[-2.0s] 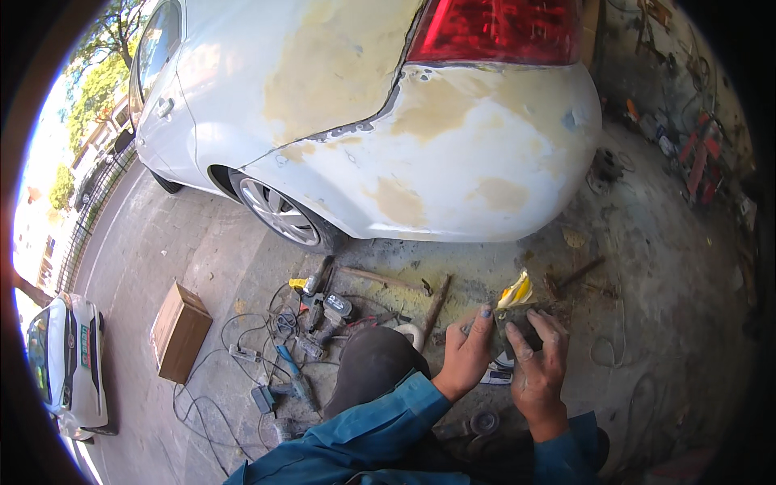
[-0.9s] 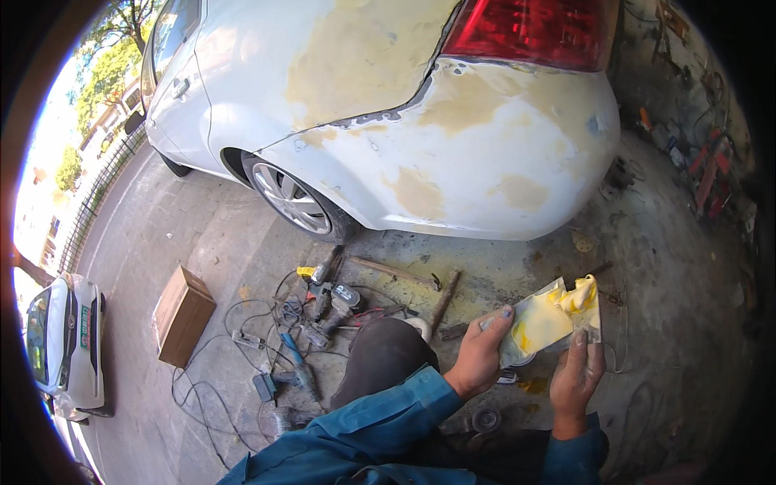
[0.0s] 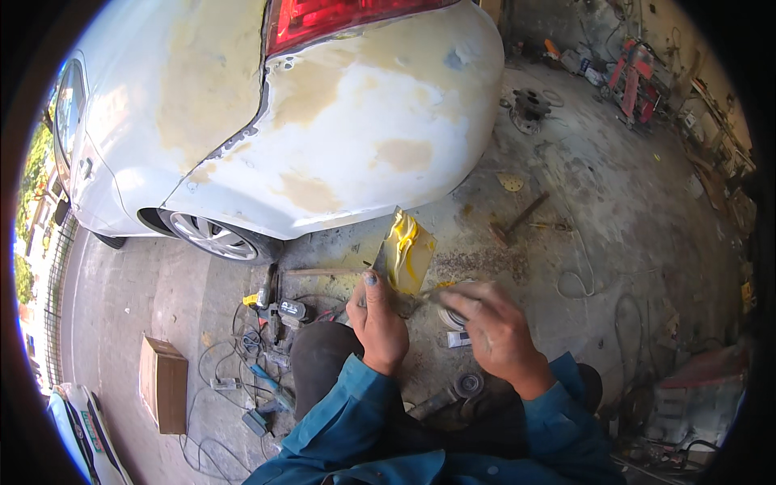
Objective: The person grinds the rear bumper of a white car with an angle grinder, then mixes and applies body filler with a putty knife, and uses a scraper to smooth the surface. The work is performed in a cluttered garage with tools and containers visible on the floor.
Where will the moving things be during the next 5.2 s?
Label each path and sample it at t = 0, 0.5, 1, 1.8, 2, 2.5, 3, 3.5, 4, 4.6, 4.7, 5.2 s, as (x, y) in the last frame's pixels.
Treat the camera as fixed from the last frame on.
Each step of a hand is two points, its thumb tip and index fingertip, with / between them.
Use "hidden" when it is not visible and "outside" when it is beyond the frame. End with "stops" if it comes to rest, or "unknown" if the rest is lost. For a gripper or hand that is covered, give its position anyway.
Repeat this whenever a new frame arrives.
wide metal putty scraper blade: (404, 255) (421, 266) (441, 288) (433, 267) (449, 266) (407, 256) (434, 273) (408, 260) (406, 260) (436, 272) (441, 281) (448, 283)
metal putty scraper blade: (446, 291) (443, 305) (477, 271) (483, 267) (489, 257) (456, 294) (475, 263) (449, 293) (443, 305) (499, 262) (469, 272) (463, 280)
left hand: (373, 278)/(401, 280) (392, 285)/(410, 264) (395, 278)/(423, 266) (408, 284)/(417, 269) (436, 291)/(435, 270) (389, 269)/(410, 262) (392, 270)/(424, 261) (375, 277)/(404, 281) (377, 279)/(397, 266) (397, 276)/(423, 270) (398, 280)/(425, 277) (437, 301)/(437, 278)
right hand: (470, 311)/(449, 290) (472, 316)/(451, 295) (485, 294)/(479, 259) (496, 286)/(485, 263) (501, 279)/(491, 258) (490, 302)/(476, 284) (495, 283)/(484, 255) (473, 304)/(454, 281) (478, 307)/(461, 288) (498, 283)/(486, 253) (475, 296)/(454, 272) (480, 294)/(462, 267)

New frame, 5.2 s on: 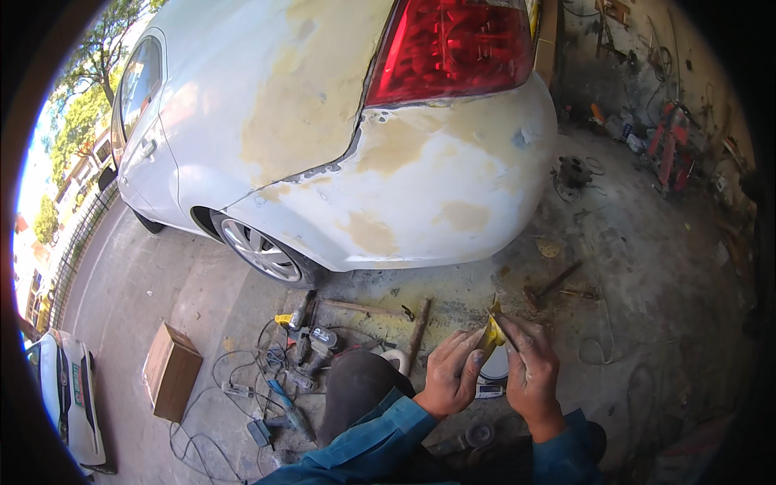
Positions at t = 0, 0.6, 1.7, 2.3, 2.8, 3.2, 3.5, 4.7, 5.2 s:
wide metal putty scraper blade: (490, 333) (489, 338) (483, 317) (474, 328) (450, 303) (469, 316) (482, 333) (490, 323) (476, 329)
metal putty scraper blade: (503, 332) (544, 308) (485, 350) (511, 342) (483, 342) (475, 356) (550, 308) (504, 335) (543, 305)
left hand: (478, 348)/(480, 329) (450, 329)/(471, 324) (468, 334)/(473, 316) (439, 319)/(458, 310) (418, 316)/(439, 318) (447, 331)/(456, 321) (442, 322)/(462, 316) (472, 344)/(476, 327) (436, 320)/(455, 312)
right hand: (515, 347)/(505, 321) (545, 331)/(539, 305) (502, 368)/(489, 347) (513, 351)/(511, 322) (501, 361)/(492, 336) (492, 369)/(483, 346) (554, 327)/(545, 303) (516, 347)/(511, 328) (548, 326)/(542, 302)

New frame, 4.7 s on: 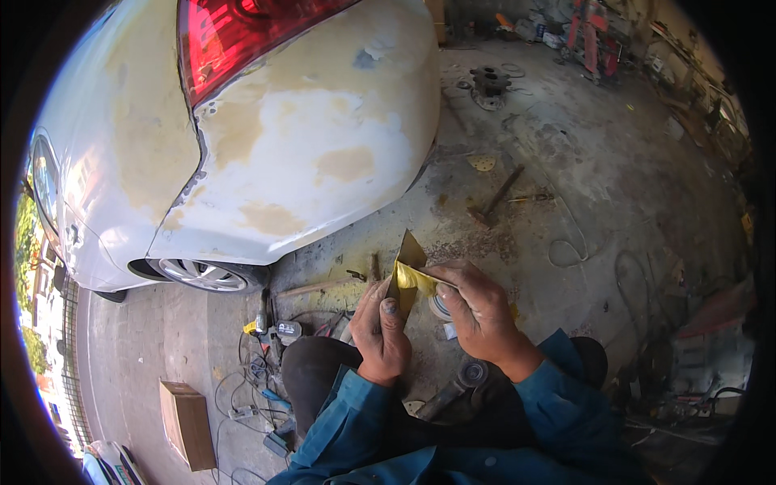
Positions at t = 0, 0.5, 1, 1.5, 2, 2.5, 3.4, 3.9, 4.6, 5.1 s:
wide metal putty scraper blade: (406, 269) (401, 279) (392, 270) (396, 264) (407, 284) (380, 264) (392, 272) (398, 276) (419, 275) (365, 264)
metal putty scraper blade: (424, 278) (457, 230) (423, 263) (408, 284) (444, 248) (411, 291) (462, 236) (434, 247) (448, 261) (408, 303)
left hand: (390, 299)/(395, 278) (352, 284)/(374, 267) (352, 285)/(374, 273) (377, 293)/(385, 272) (362, 283)/(384, 267) (345, 285)/(366, 276) (346, 285)/(369, 269) (356, 282)/(380, 266) (401, 298)/(402, 275) (340, 283)/(361, 267)
right hand: (443, 287)/(429, 268) (471, 254)/(456, 227) (433, 296)/(405, 275) (432, 301)/(410, 278) (457, 267)/(447, 235) (418, 320)/(388, 304) (470, 257)/(456, 230) (447, 276)/(426, 248) (458, 267)/(446, 248) (442, 303)/(421, 288)

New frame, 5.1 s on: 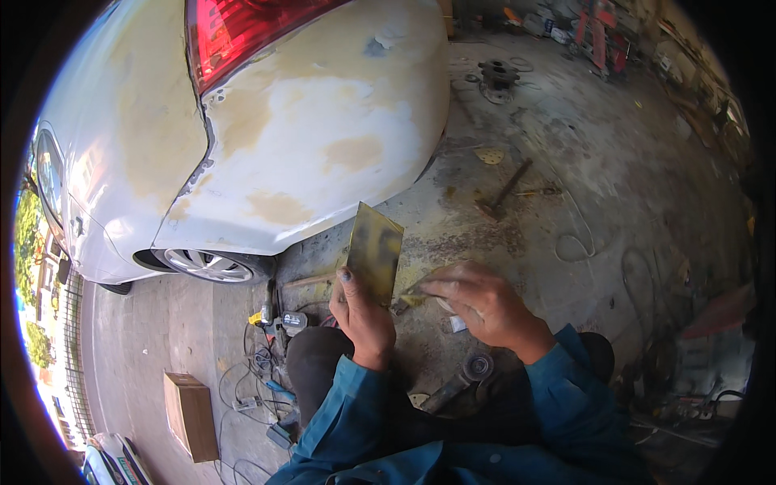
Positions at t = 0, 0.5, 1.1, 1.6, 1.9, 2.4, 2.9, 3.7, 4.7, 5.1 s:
wide metal putty scraper blade: (375, 252) (415, 268) (433, 259) (446, 280) (472, 292) (471, 284) stops
metal putty scraper blade: (417, 292) (450, 253) (467, 246) (481, 288) hidden hidden hidden hidden hidden hidden
left hand: (349, 271)/(370, 255) (370, 268)/(396, 250) (398, 257)/(420, 242) (433, 275)/(439, 274) (455, 290)/(452, 293) (460, 241)/(434, 237) (275, 398)/(274, 397) (385, 450)/(387, 451) (336, 420)/(337, 418) (373, 416)/(368, 414)
right hand: (452, 292)/(431, 277) (456, 269)/(447, 238) (476, 248)/(466, 229) (494, 278)/(490, 279) (514, 276)/(514, 280) (509, 272)/(514, 269) (513, 258)/(515, 257) (501, 277)/(500, 278) (492, 345)/(495, 351) (478, 346)/(483, 347)

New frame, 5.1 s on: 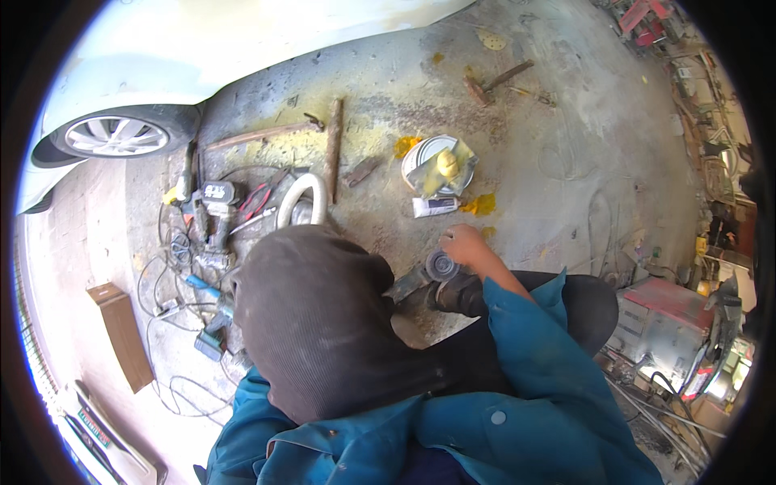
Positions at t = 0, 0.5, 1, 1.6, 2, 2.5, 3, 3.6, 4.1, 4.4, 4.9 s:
metal putty scraper blade: hidden (457, 211) (446, 193) hidden hidden hidden hidden hidden hidden hidden hidden
dusty gray angle grinder with black disc: hidden hidden hidden (123, 279) (621, 52) (582, 108) outside hidden hidden hidden hidden
left hand: (309, 311)/(303, 309) (316, 312)/(309, 307) (303, 353)/(301, 342) (160, 442)/(173, 356) (491, 179)/(473, 76) (536, 156)/(530, 100) (598, 96)/(562, 45) (598, 40)/outside (590, 48)/(567, 11) (591, 50)/(566, 11) (594, 45)/(572, 8)
right hand: (441, 239)/(445, 241) (446, 213)/(449, 216) (437, 194)/(439, 192) (418, 155)/(365, 114) (682, 58)/(599, 3) (616, 107)/(573, 83) outside unknown

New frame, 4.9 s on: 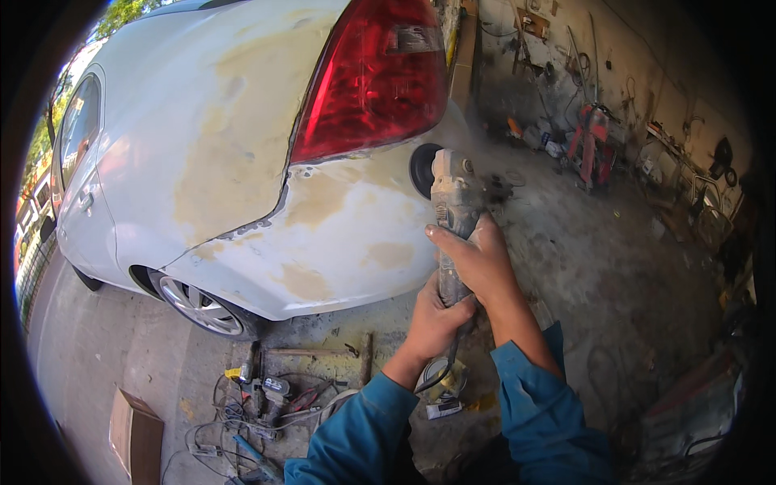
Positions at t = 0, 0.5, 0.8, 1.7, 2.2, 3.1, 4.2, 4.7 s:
dusty gray angle grinder with black disc: (455, 221) (457, 225) (418, 223) (398, 227) (392, 229) (335, 239) (338, 227) (335, 227)
left hand: (472, 299)/(470, 274) (466, 309)/(464, 281) (443, 317)/(437, 278) (442, 318)/(432, 270) (433, 323)/(426, 273) (409, 310)/(393, 267) (406, 304)/(389, 254) (404, 306)/(389, 256)
right hand: (432, 228)/(451, 220) (429, 238)/(453, 228) (390, 254)/(431, 235) (380, 265)/(420, 235) (371, 271)/(409, 237) (340, 274)/(363, 241) (334, 265)/(365, 231) (333, 266)/(363, 233)

